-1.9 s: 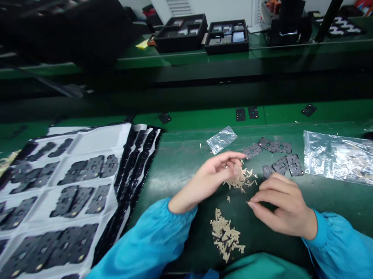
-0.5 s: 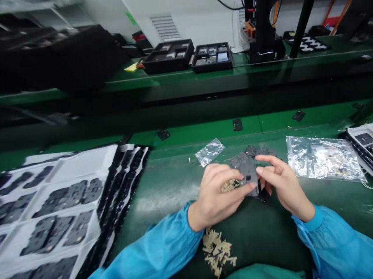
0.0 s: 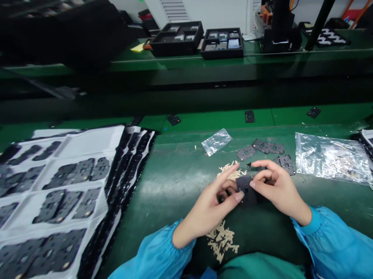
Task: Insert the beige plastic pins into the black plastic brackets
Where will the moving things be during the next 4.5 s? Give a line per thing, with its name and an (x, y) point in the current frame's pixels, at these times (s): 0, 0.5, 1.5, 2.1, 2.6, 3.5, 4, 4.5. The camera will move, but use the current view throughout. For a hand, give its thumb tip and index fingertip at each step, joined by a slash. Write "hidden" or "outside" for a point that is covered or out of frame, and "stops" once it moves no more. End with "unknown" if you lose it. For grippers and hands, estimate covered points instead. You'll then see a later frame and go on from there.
black plastic bracket: (247, 191) (231, 180) (234, 184) stops
left hand: (237, 191)/(239, 165) (234, 184)/(231, 167) (234, 190)/(232, 170) (235, 190)/(233, 171) (237, 191)/(235, 172) (239, 190)/(238, 172) (238, 193)/(238, 173) (239, 188)/(236, 171)
right hand: (251, 182)/(251, 167) (252, 183)/(253, 186) (250, 187)/(252, 196) (250, 188)/(253, 196) (250, 190)/(252, 194) (249, 192)/(254, 196) (249, 191)/(254, 197) (248, 190)/(252, 194)

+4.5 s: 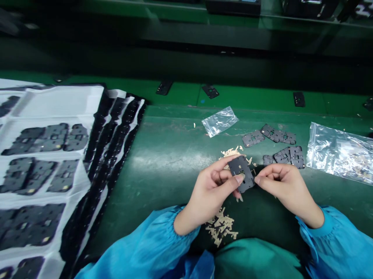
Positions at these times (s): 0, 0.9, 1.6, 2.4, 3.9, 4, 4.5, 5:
black plastic bracket: (242, 174) (241, 175) (251, 173) (278, 100) stops
small beige pin: hidden hidden hidden hidden (237, 206) (239, 209) (244, 207) (241, 187)
left hand: (245, 177)/(241, 157) (245, 179)/(242, 158) (249, 174)/(249, 162) (219, 193)/(222, 185) (227, 214)/(223, 216) (229, 218)/(232, 212) (239, 209)/(244, 211) (238, 188)/(241, 198)
right hand: (255, 180)/(257, 184) (251, 192)/(253, 190) (248, 185)/(252, 196) (243, 178)/(243, 175) (243, 211)/(244, 216) (246, 213)/(247, 218) (245, 202)/(248, 204) (244, 188)/(242, 190)

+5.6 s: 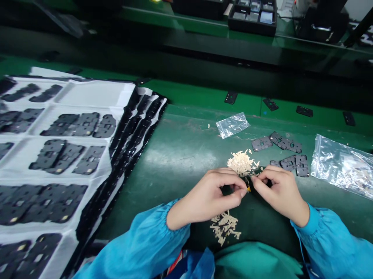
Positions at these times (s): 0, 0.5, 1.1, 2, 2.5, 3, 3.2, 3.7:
small beige pin: (248, 187) (247, 188) (247, 194) (248, 207) stops
left hand: (243, 190)/(245, 198) (244, 191)/(244, 196) (244, 195)/(242, 202) (240, 209)/(243, 216) (241, 211)/(242, 218) (240, 209)/(242, 216) stops
right hand: (257, 177)/(256, 187) (251, 193)/(242, 189) (249, 201)/(246, 199) (253, 208)/(254, 219) (255, 207)/(260, 222) (253, 206)/(257, 218) (253, 205)/(251, 208) (253, 207)/(251, 215)

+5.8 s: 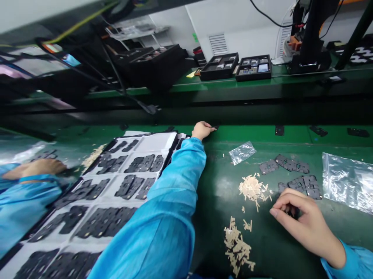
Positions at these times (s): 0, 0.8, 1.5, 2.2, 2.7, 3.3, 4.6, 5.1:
black plastic bracket: (214, 128) (284, 188) (266, 201) (256, 187) (254, 191) stops
left hand: (213, 125)/(209, 123) (261, 203)/(272, 210) (265, 205)/(269, 194) (257, 185)/(260, 182) (258, 191)/(261, 181) (258, 194)/(262, 183) stops
right hand: (273, 209)/(275, 216) (283, 188)/(283, 168) (276, 196)/(276, 176) (278, 192)/(278, 194) (273, 204)/(276, 208) (271, 207)/(276, 214) stops

